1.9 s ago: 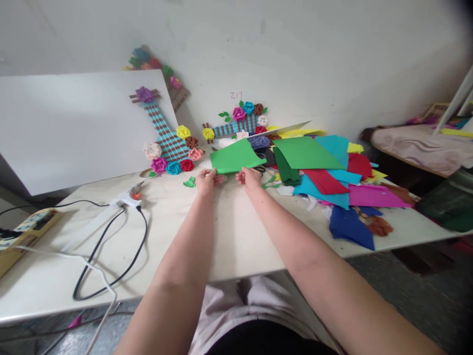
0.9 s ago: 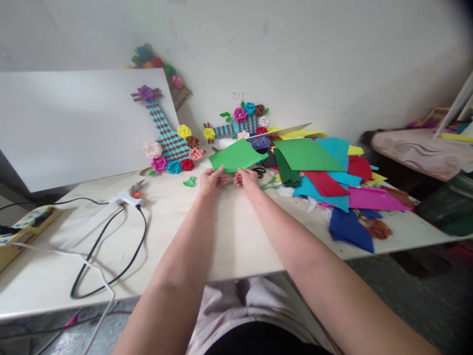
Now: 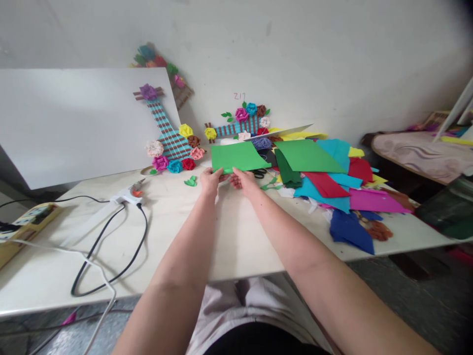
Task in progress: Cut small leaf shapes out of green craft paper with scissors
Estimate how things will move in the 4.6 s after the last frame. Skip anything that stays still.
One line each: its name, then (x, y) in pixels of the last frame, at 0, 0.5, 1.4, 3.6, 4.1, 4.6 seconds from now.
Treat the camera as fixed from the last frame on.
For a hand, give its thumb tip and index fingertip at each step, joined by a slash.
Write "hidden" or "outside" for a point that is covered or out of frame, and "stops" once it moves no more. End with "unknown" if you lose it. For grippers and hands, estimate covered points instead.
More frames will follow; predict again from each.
green craft paper sheet: (238, 157) (240, 152) (241, 158) (247, 163) stops
left hand: (224, 168)/(216, 172) (224, 170)/(218, 172) (225, 166)/(227, 171) (227, 168)/(223, 177) (207, 175)/(210, 172) (227, 169)/(227, 174)

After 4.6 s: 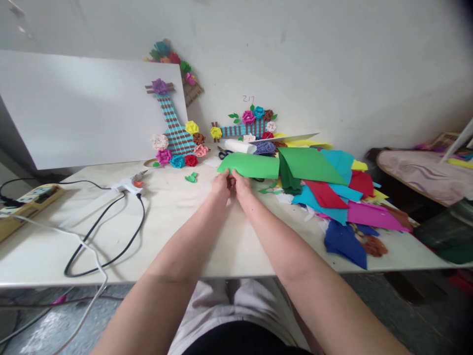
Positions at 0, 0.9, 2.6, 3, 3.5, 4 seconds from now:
green craft paper sheet: (249, 166) (236, 164) stops
left hand: (229, 169)/(228, 174) (223, 169)/(220, 170) (229, 167)/(225, 174) (212, 171)/(213, 170) (212, 163)/(215, 169) (216, 169)/(218, 172)

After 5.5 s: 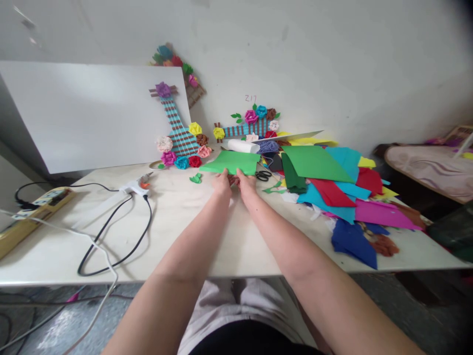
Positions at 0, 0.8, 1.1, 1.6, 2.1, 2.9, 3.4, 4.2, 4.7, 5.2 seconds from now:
green craft paper sheet: (234, 163) (234, 164) (234, 163) (231, 164) (230, 164) (229, 165) (226, 165) (238, 154) (241, 158) (234, 162)
left hand: (227, 169)/(226, 172) (229, 170)/(228, 172) (228, 171)/(227, 171) (227, 171)/(227, 172) (225, 172)/(225, 171) (229, 172)/(229, 170) (225, 170)/(221, 166) (233, 166)/(231, 164) (236, 171)/(236, 172) (234, 175)/(231, 171)
right hand: (236, 167)/(236, 178) (236, 169)/(235, 179) (238, 170)/(236, 178) (236, 172)/(236, 178) (236, 170)/(236, 177) (238, 168)/(239, 176) (242, 166)/(238, 172) (245, 165)/(245, 157) (250, 166)/(252, 158) (254, 173)/(249, 170)

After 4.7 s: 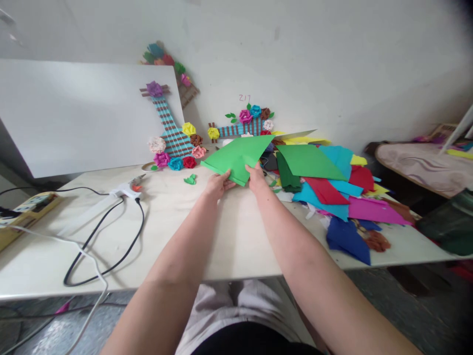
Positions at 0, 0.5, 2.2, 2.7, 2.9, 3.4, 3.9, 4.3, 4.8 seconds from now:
green craft paper sheet: (236, 158) (229, 162) (223, 160) stops
black-handled scissors: hidden hidden hidden (241, 177) (240, 175) (240, 175) (251, 179) (246, 184) (242, 182)
left hand: (231, 172)/(231, 172) (229, 176)/(226, 172) (223, 170)/(220, 172) (228, 170)/(223, 171) (229, 170)/(224, 172) (228, 170)/(219, 174) (226, 169)/(217, 173) (226, 168)/(220, 172) (227, 169)/(223, 171)
right hand: (245, 166)/(247, 158) (250, 173)/(244, 170) unknown

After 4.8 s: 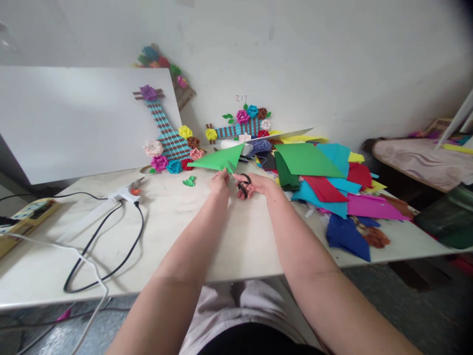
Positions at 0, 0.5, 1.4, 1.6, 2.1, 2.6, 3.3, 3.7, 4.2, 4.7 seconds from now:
left hand: (225, 170)/(221, 172) (228, 167)/(225, 170) (228, 164)/(224, 168) (231, 162)/(227, 168) (230, 160)/(225, 169) (229, 161)/(225, 169) (227, 164)/(222, 169) (226, 165)/(222, 169) (222, 165)/(218, 171) (218, 166)/(217, 170)
right hand: (232, 174)/(235, 186) (237, 172)/(236, 182) (238, 172)/(234, 181) (239, 172)/(236, 181) (240, 172)/(238, 181) (238, 172)/(238, 181) (234, 178)/(239, 183) (233, 180)/(241, 184) (233, 184)/(238, 186) (234, 184)/(236, 185)

